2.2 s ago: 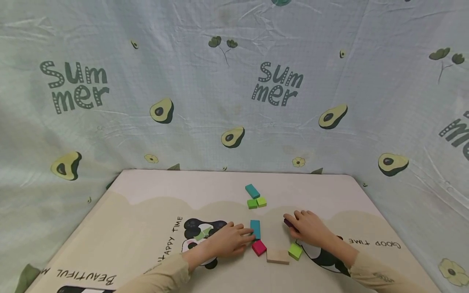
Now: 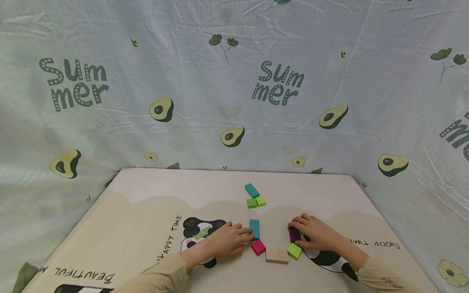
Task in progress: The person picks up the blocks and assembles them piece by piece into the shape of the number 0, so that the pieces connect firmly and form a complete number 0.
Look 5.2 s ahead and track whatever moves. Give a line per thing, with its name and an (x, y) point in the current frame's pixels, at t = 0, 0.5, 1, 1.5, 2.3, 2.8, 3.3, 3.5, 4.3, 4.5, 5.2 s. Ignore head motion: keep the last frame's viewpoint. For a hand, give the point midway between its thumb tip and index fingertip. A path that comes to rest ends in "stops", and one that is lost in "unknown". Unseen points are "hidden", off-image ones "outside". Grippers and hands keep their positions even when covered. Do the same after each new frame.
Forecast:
small green square block: (251, 203) (251, 203) (251, 203) (251, 203) (251, 203) (251, 203) (254, 204) (253, 205) (254, 211) stops
left hand: (247, 242) (247, 242) (247, 241) (248, 241) (246, 224) (248, 206) (250, 205) (250, 206) (250, 211) (251, 211) (254, 215)

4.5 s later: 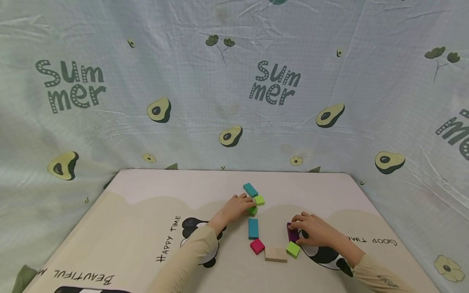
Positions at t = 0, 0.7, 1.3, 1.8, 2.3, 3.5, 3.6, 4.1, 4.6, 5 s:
left hand: (250, 210) (253, 214) (253, 215) (251, 215) (252, 221) stops
right hand: (289, 236) (289, 236) (289, 237) (290, 237) (290, 236) (289, 227) (287, 221) (267, 203) (260, 203) (258, 204)

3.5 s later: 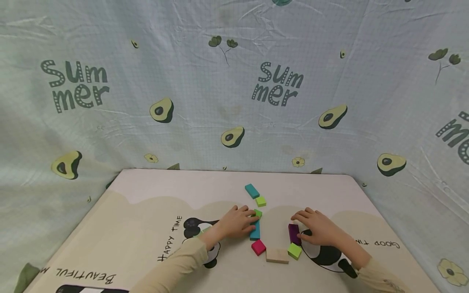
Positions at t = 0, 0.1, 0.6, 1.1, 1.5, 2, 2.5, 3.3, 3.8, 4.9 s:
small lime green square block: (261, 201) (261, 201) (261, 201) (261, 201) (261, 201) (268, 204) (282, 211) (291, 214) stops
right hand: (291, 228) (289, 222) (269, 204) (262, 204) (259, 204) (263, 205) (278, 213) (287, 217) stops

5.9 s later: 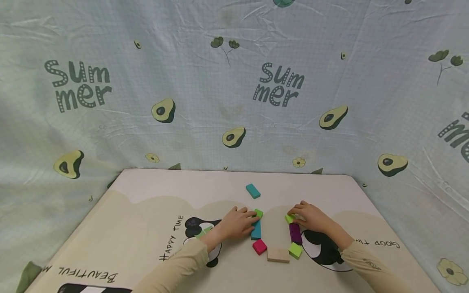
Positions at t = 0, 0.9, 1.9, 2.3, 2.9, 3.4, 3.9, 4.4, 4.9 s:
right hand: (288, 219) (288, 219) (288, 218) (287, 215) (270, 199) (253, 191) (248, 191) stops

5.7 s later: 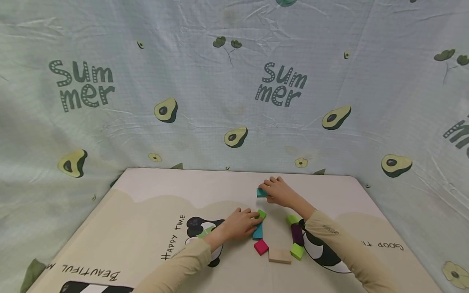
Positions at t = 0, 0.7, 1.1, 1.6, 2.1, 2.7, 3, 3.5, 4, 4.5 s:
teal rectangular block: (262, 193) (274, 206) (275, 209) stops
right hand: (260, 193) (270, 207) (270, 210) (270, 212) (270, 212) (270, 213) (270, 213) (278, 211) (287, 218) (286, 219)

